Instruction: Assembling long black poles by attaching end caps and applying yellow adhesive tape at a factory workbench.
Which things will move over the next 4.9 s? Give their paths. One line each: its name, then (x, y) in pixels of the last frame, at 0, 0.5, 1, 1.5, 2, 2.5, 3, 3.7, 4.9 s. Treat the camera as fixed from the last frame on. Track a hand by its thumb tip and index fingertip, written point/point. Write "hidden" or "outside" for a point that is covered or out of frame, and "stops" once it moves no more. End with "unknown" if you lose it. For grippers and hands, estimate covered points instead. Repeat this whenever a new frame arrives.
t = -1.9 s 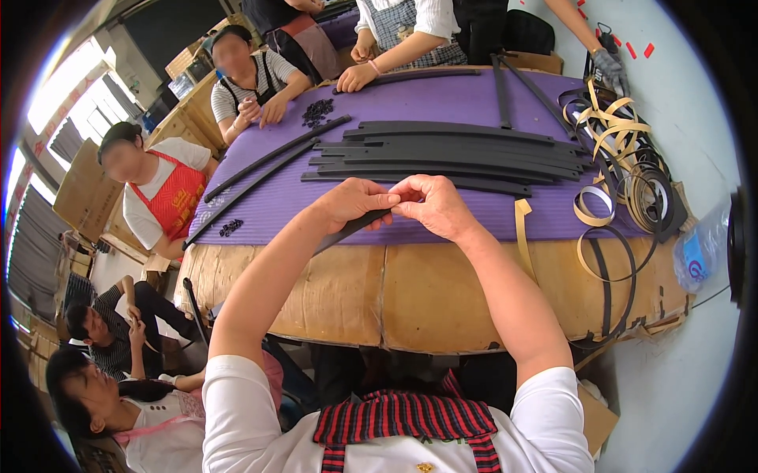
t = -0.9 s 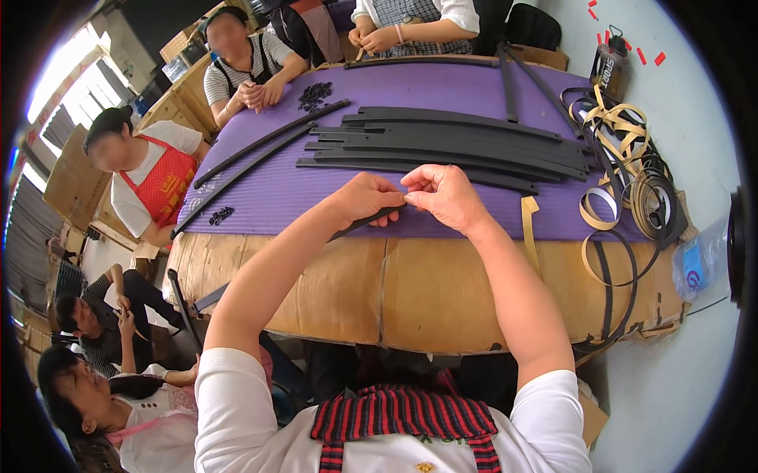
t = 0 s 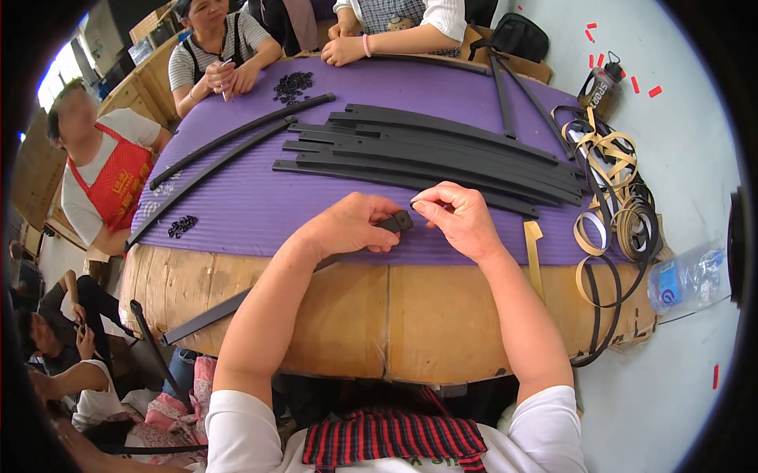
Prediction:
long black pole: (255, 293) (252, 295) (264, 280) (266, 281) (268, 277) (277, 278) (276, 274) (279, 277) (278, 281)
left hand: (395, 241)/(403, 218) (405, 221)/(408, 225) (408, 210)/(398, 223) (405, 213)/(395, 215) (388, 235)/(375, 220) (390, 240)/(379, 225) (391, 240)/(379, 224) (391, 240)/(380, 224) (403, 232)/(388, 219)
right hand: (419, 206)/(416, 204) (418, 209)/(416, 210) (424, 201)/(422, 203) (421, 204)/(419, 207) (417, 197)/(416, 199) (419, 204)/(417, 205) (406, 217)/(404, 216) (410, 223)/(405, 217) (414, 223)/(401, 213)

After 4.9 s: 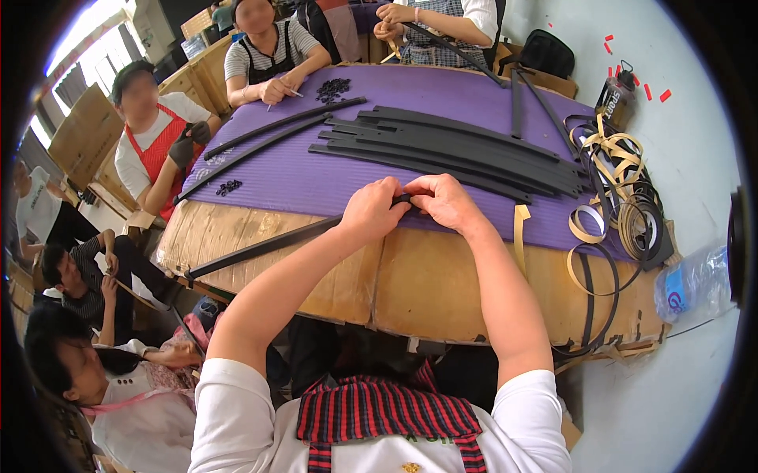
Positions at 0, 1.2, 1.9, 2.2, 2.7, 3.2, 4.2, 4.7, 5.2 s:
long black pole: (296, 235) (290, 237) (268, 238) (274, 238) (248, 249) (393, 207) (344, 346) (376, 339) (377, 332)
left hand: (406, 207)/(394, 197) (411, 200)/(401, 190) (402, 208)/(402, 206) (404, 199)/(398, 204) (397, 196)/(392, 202) (401, 212)/(400, 215) (429, 274)/(438, 274) (441, 290)/(460, 293) (432, 291)/(456, 284)
right hand: (414, 200)/(405, 191) (410, 197)/(411, 187) (409, 191)/(407, 189) (408, 189)/(404, 189) (407, 180)/(399, 177) (601, 251)/(597, 242) (464, 320)/(466, 292) (452, 314)/(444, 288) (462, 308)/(451, 292)

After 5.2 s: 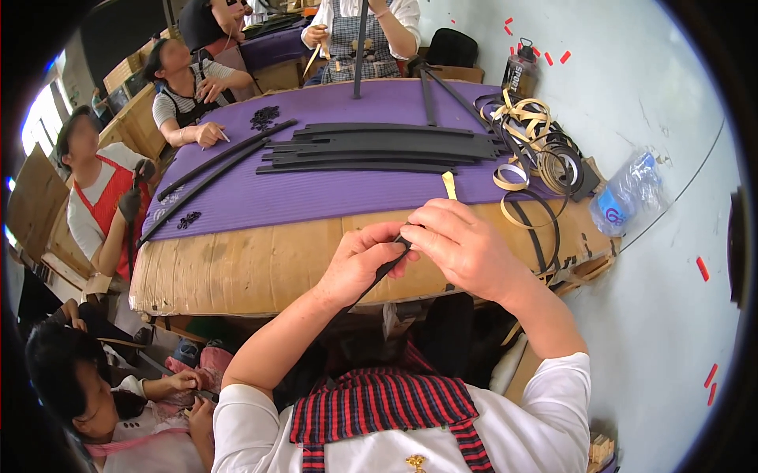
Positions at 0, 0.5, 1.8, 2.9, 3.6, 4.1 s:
long black pole: (365, 290) (397, 236) (387, 258) (373, 279) (340, 314) (348, 324)
black tape strip with yellow backing: (538, 294) (538, 294) (538, 294) (538, 294) (534, 298) (542, 313)
left hand: (399, 245)/(415, 236) (399, 239)/(416, 225) (397, 226)/(413, 221) (397, 232)/(404, 232) (321, 228)/(339, 224) (371, 260)/(375, 258)
right hand: (427, 247)/(415, 232) (427, 229)/(420, 222) (421, 235)/(418, 223) (415, 249)/(414, 231) (558, 267)/(548, 271) (553, 275)/(550, 276)

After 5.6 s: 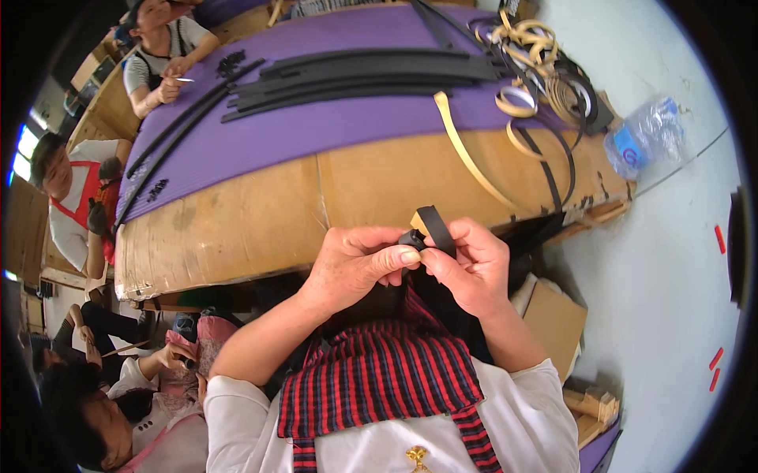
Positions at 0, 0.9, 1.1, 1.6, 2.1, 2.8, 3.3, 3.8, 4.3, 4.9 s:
long black pole: (409, 251) (388, 198) (412, 223) (457, 287) (457, 302) (453, 301) (439, 305) (442, 305) stops
black tape strip with yellow backing: (436, 229) (531, 200) (520, 203) (478, 272) (477, 292) (480, 291) (477, 307) (462, 304) (462, 303) (468, 303)
left hand: (415, 251)/(418, 243) (476, 185)/(462, 196) (501, 211)/(484, 224) (464, 288)/(459, 294) (462, 302)/(455, 307) (454, 300)/(455, 303) (453, 286)/(452, 300) (456, 281)/(452, 305) (459, 289)/(452, 308) (461, 292)/(456, 306)
right hand: (431, 255)/(432, 242) (507, 211)/(516, 196) (490, 221)/(505, 197) (469, 293)/(469, 277) (468, 305)/(468, 294) (471, 303)/(474, 295) (481, 314)/(474, 314) (464, 314)/(458, 313) stops

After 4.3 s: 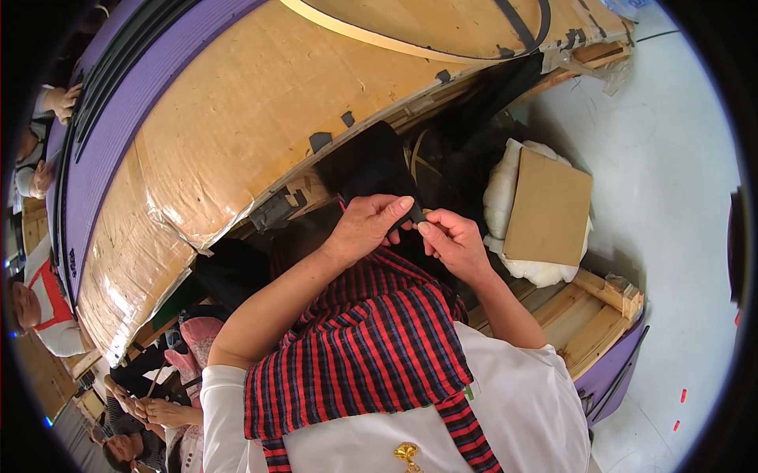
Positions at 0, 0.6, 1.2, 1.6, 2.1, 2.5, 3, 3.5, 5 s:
long black pole: (396, 225) (394, 234) (370, 277) (389, 286) (404, 272) (413, 266) (394, 258) (368, 248) (300, 312)
left hand: (407, 198)/(410, 221) (409, 203)/(411, 221) (415, 230)/(414, 244) (427, 250)/(421, 262) (420, 242)/(411, 244) (418, 249)/(416, 250) (422, 269)/(409, 241) (389, 216)/(402, 211) (404, 228)/(399, 213)

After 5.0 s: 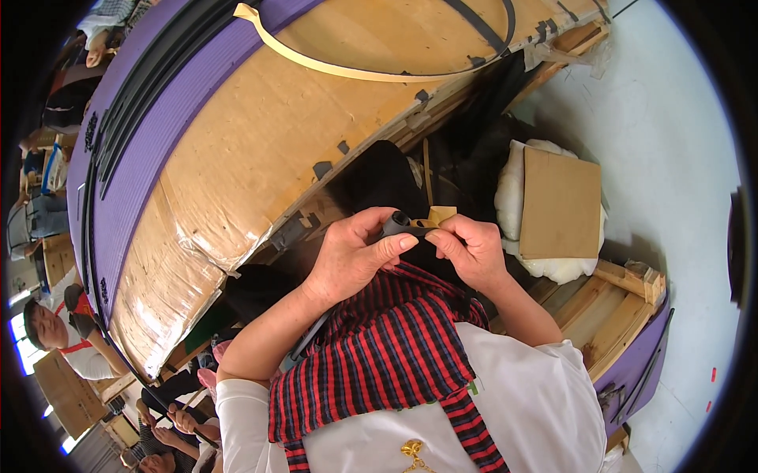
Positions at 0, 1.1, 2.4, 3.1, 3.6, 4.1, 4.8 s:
long black pole: (322, 322) (381, 232) (399, 220) (378, 209) (346, 236) (327, 229) (256, 299)
black tape strip with yellow backing: (431, 222) (411, 208) hidden (404, 251) (341, 221) (331, 212) (232, 247)
left hand: (410, 237)/(407, 224) (407, 233)/(388, 204) (408, 234)/(396, 218) (384, 258)/(357, 232) (361, 252)/(306, 192) (341, 245)/(298, 198) (275, 295)/(288, 290)
right hand: (431, 234)/(437, 241) (425, 241)/(425, 197) (417, 219)/(422, 235) (396, 193)/(400, 202) (353, 227)/(334, 186) (328, 234)/(310, 201) (238, 271)/(210, 245)

